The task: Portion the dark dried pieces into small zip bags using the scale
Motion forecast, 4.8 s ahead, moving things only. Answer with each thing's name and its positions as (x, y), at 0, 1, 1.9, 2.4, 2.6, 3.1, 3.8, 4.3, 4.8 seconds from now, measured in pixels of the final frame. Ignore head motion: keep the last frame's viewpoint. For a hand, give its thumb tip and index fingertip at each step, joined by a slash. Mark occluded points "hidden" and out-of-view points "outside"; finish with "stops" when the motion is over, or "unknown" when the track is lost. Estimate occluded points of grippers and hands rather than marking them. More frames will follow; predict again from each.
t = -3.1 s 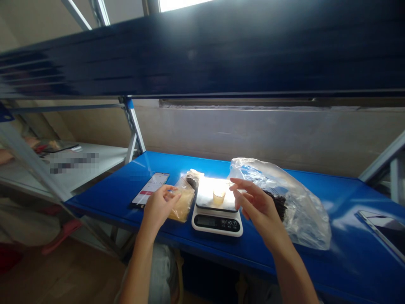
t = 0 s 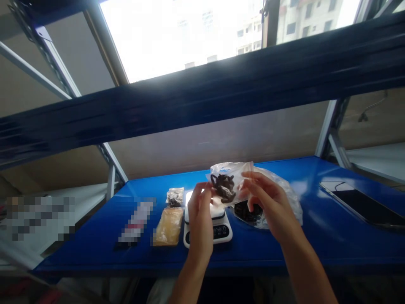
small translucent zip bag: (227, 182) (215, 201) (214, 224) (213, 226) (214, 232) (204, 215) (205, 215) (207, 218) (215, 216)
left hand: (209, 184)/(217, 191) (216, 199)/(211, 198) (220, 206)/(218, 220) (215, 206)/(216, 222) (218, 208)/(218, 226) (209, 208)/(212, 217) (206, 205)/(210, 215) (207, 205)/(212, 214) (212, 215)/(214, 228)
right hand: (242, 180)/(237, 177) (228, 185)/(230, 196) (215, 223)/(212, 212) (215, 226)/(213, 208) (216, 232)/(215, 217) (212, 212)/(210, 211) (211, 210)/(205, 212) (211, 205)/(208, 208) (223, 198)/(221, 203)

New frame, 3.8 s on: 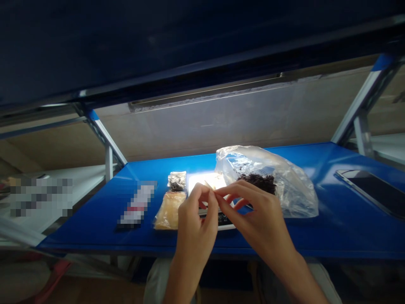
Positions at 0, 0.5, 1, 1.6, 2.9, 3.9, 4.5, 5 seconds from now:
small translucent zip bag: (217, 205) (219, 207) (227, 205) (223, 214) (258, 174) (260, 160) (264, 168) (264, 172)
left hand: (213, 192)/(218, 202) (214, 191)/(219, 201) (219, 202)/(221, 214) (207, 201)/(205, 222) (238, 190)/(243, 184) (251, 149)/(252, 149) (255, 159)/(257, 161) (256, 164)/(257, 166)
right hand: (219, 196)/(212, 198) (218, 191)/(214, 194) (231, 184)/(229, 189) (227, 198)/(223, 192) (260, 167)/(269, 154) (272, 159)/(272, 150) (277, 156)/(272, 160) (277, 158)/(274, 161)

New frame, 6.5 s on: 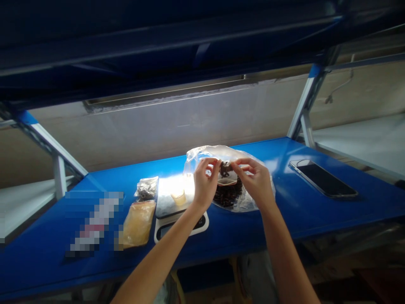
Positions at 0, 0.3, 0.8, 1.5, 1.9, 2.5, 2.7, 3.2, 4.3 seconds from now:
small translucent zip bag: (227, 172) (229, 172) (230, 166) (231, 165) (228, 165) (230, 166) (225, 166) stops
left hand: (219, 160)/(220, 164) (221, 161)/(222, 165) (220, 159)/(220, 155) (221, 158)/(221, 158) (217, 159)/(219, 159) (220, 160)/(222, 160) (217, 158)/(218, 155) (221, 159)/(221, 162) (221, 159)/(221, 160)
right hand: (233, 161)/(235, 164) (237, 159)/(238, 162) (239, 157)/(241, 161) (241, 156)/(242, 160) (237, 158)/(236, 159) (237, 158)/(237, 160) stops

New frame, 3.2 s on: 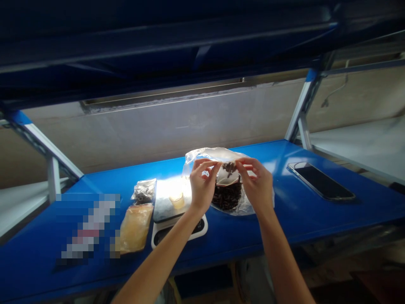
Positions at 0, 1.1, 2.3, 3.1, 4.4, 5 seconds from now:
right hand: (237, 161)/(235, 163) (235, 161)/(234, 164) (238, 162)/(238, 165) (232, 164)/(230, 166) (232, 165)/(231, 163) (229, 166)/(229, 169)

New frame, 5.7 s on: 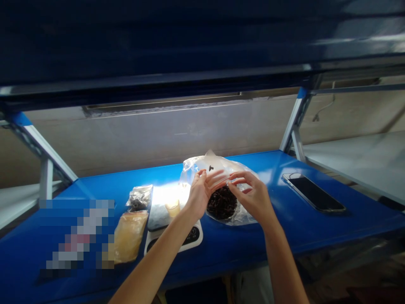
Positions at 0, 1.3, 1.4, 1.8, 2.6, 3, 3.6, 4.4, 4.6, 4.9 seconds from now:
small translucent zip bag: (213, 166) (216, 168) (216, 168) (215, 167) (212, 165) (212, 166) (210, 167) (210, 197) (187, 217) (183, 219)
left hand: (207, 170)/(208, 170) (227, 176)/(223, 165) (224, 173)/(223, 165) (210, 167)/(221, 163) (207, 164)/(218, 161) (207, 164)/(217, 161) (203, 162)/(213, 159) (193, 196)/(189, 175) (179, 213)/(182, 214) (166, 211)/(172, 214)
right hand: (229, 181)/(229, 179) (224, 182)/(218, 169) (222, 183)/(216, 171) (221, 183)/(216, 173) (219, 183)/(210, 179) (221, 183)/(211, 184) (228, 180)/(225, 173) (217, 197)/(215, 193) (192, 213)/(193, 209) (190, 205)/(192, 207)

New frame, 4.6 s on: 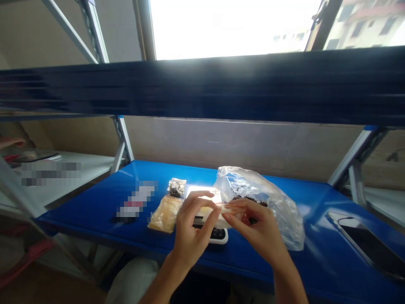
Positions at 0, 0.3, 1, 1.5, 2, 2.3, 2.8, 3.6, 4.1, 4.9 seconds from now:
small translucent zip bag: (221, 213) (216, 213) (215, 214) (215, 210) (209, 208) (210, 213) (212, 216) (209, 218) stops
left hand: (216, 207)/(218, 209) (206, 201)/(209, 206) (199, 203)/(205, 208) (198, 202)/(201, 205) (191, 201)/(195, 204) (198, 202)/(201, 206) (201, 203)/(207, 204) (203, 206)/(208, 211) (201, 203)/(203, 209) (206, 208)/(208, 211)
right hand: (224, 212)/(224, 209) (225, 204)/(224, 207) (229, 199)/(227, 206) (229, 196)/(225, 204) (221, 204)/(222, 203) (219, 202)/(218, 204) (221, 200)/(220, 207) (216, 206)/(215, 213) (215, 207)/(210, 207) (215, 205)/(214, 214)

